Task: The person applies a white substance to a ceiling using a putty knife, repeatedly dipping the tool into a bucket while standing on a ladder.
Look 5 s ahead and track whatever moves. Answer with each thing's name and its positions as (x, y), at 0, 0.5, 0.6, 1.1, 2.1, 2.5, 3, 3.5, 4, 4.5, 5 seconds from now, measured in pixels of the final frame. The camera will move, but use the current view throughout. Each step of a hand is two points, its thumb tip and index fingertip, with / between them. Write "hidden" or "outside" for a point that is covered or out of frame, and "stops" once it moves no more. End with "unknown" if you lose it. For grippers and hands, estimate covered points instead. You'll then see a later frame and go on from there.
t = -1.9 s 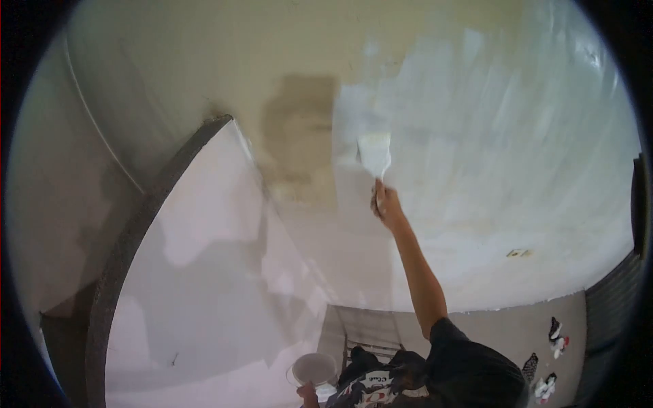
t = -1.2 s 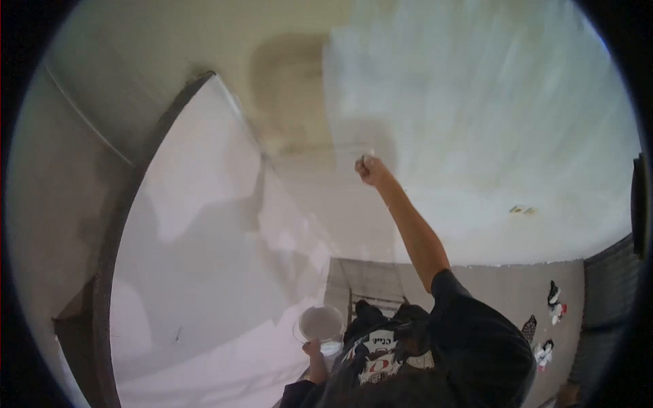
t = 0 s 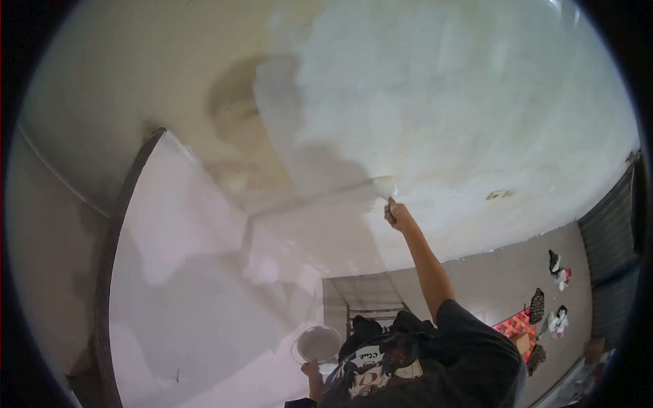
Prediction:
wide white paintbrush: (387, 190) (404, 40) (401, 37) (384, 165) (429, 95) (418, 167) (445, 177) (509, 79) (440, 214) (466, 92) (453, 104)
white paint bucket: (318, 346) (324, 341) (324, 341) (326, 341) (328, 340) (330, 339) (331, 341) (338, 339) (342, 339) (342, 336) (337, 335)
left hand: (313, 357)/(313, 362) (317, 352)/(317, 356) (319, 353)/(318, 357) (321, 352)/(321, 358) (322, 353)/(322, 358) (325, 351)/(324, 357) (326, 354)/(324, 359) (329, 352)/(328, 357) stops
right hand: (390, 196)/(387, 207) (410, 62)/(401, 87) (408, 57)/(401, 83) (386, 184)/(388, 198) (434, 113)/(429, 131) (421, 182)/(419, 196) (448, 180)/(446, 189) (511, 102)/(505, 118) (438, 216)/(439, 226) (468, 105)/(465, 112) (458, 127)/(452, 143)

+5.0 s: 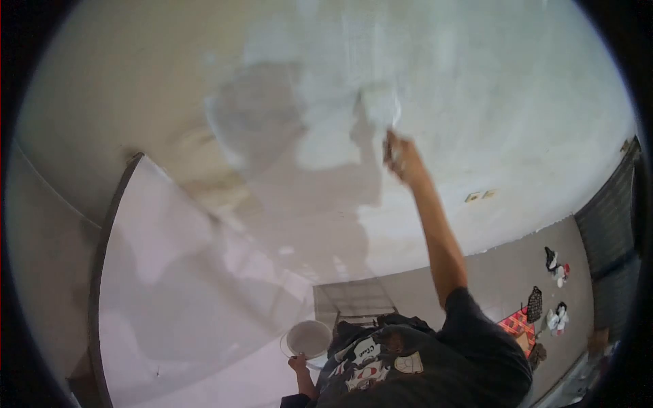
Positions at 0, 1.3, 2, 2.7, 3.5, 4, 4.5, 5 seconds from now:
wide white paintbrush: (383, 110) (398, 126) outside (374, 87) (386, 164) (380, 105) (396, 109) (411, 113)
right hand: (388, 134)/(386, 151) (407, 140)/(405, 144) (396, 13)/(391, 32) (398, 93)/(400, 85) (407, 169)/(410, 167) (400, 116)/(405, 110) outside (435, 141)/(436, 138)

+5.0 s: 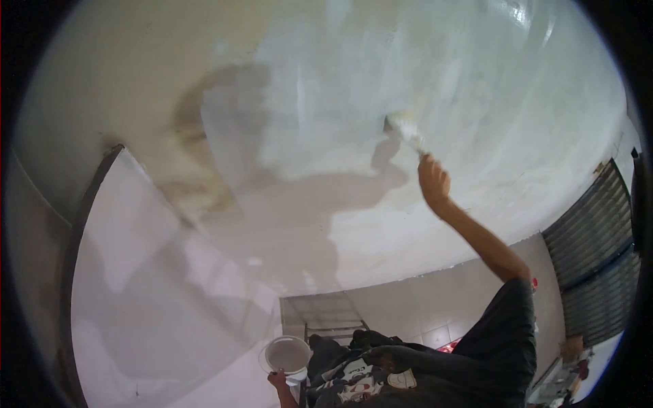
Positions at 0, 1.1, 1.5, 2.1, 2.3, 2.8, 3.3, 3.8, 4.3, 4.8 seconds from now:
wide white paintbrush: (408, 133) (392, 212) (425, 173) (405, 212) (409, 205) (395, 231) (394, 214) (345, 268) (283, 355) (286, 355)
white paint bucket: (287, 357) (282, 362) (283, 363) (286, 366) (281, 364) (274, 366) (271, 367) (271, 364) (282, 359) (288, 359)
left hand: (280, 368)/(279, 372) (273, 376)/(272, 380) (276, 375)/(274, 381) (276, 378)/(273, 383) (275, 377)/(273, 382) (271, 380)/(271, 383) (271, 379)/(270, 384) (269, 378)/(269, 382) (274, 372)/(268, 374) (279, 370)/(272, 371)
right hand: (428, 161)/(429, 158) (394, 217)/(393, 226) (434, 196)/(430, 206) (411, 218)/(409, 221) (417, 211)/(415, 218) (402, 233)/(401, 237) (401, 218)/(400, 223) (362, 282)/(366, 288) (298, 354)/(302, 351) (291, 357)/(292, 355)

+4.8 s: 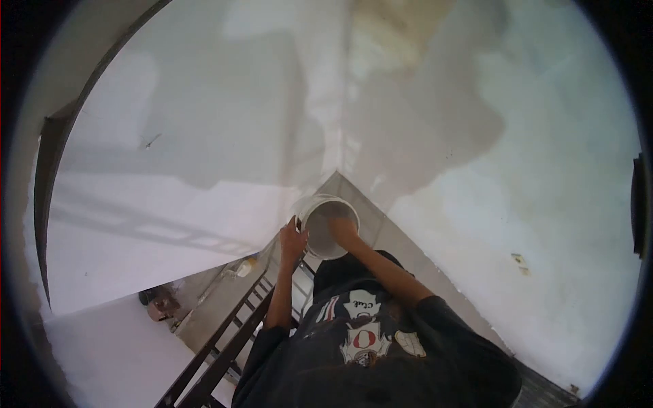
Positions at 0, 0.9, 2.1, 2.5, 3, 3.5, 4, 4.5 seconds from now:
wide white paintbrush: (329, 220) (336, 226) (343, 210) (349, 192) (411, 107) (435, 46) (461, 24) (397, 116)
white paint bucket: (330, 226) (338, 226) (319, 203) (312, 206) (310, 208) (322, 212) (318, 214) (314, 211)
left hand: (308, 229)/(299, 223) (315, 227)/(306, 220) (299, 220)/(292, 219) (297, 222)/(291, 223) (295, 227)/(288, 228) (302, 226)/(292, 224) (298, 227)/(289, 226) (295, 227)/(287, 227)
right hand: (332, 227)/(333, 226) (337, 234)/(338, 236) (361, 233)/(367, 232) (367, 206)/(368, 222) (410, 113)/(408, 119) (438, 51)/(434, 56) (452, 43)/(443, 57) (397, 117)/(392, 122)

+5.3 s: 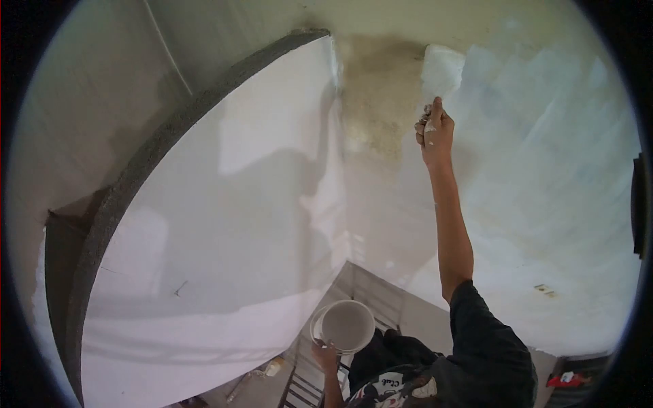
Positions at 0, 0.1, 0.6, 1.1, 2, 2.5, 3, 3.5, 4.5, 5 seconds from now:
wide white paintbrush: (441, 78) (441, 85) (392, 209) (407, 155) (389, 197) (411, 154) (460, 48) (436, 148) (522, 99) (467, 168)
right hand: (439, 102)/(432, 121) (433, 111)/(427, 130) (392, 215)/(389, 222) (405, 158)/(401, 168) (386, 208)/(382, 218) (407, 159)/(405, 164) (459, 64)/(452, 75) (429, 168)/(423, 185) (520, 122)/(508, 138) (464, 180)/(459, 194)

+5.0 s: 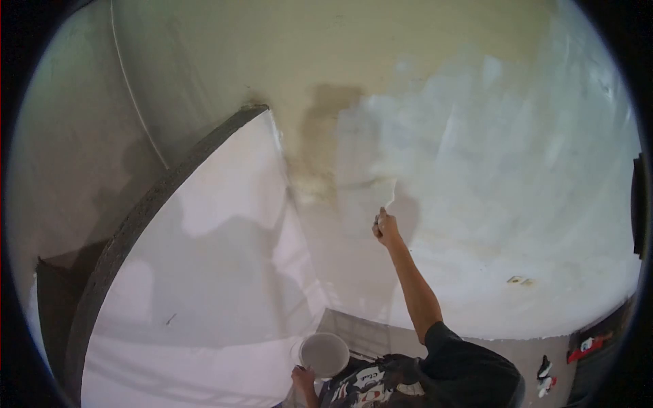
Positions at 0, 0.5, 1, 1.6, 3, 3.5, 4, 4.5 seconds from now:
wide white paintbrush: (383, 195) (416, 71) (375, 201) (357, 250) (346, 256) (353, 209) (343, 240) (364, 236)
right hand: (383, 205)/(380, 217) (412, 96)/(405, 113) (372, 216)/(370, 229) (359, 254)/(358, 261) (347, 260)/(344, 267) (351, 221)/(349, 232) (344, 250)/(342, 260) (365, 237)/(363, 244)

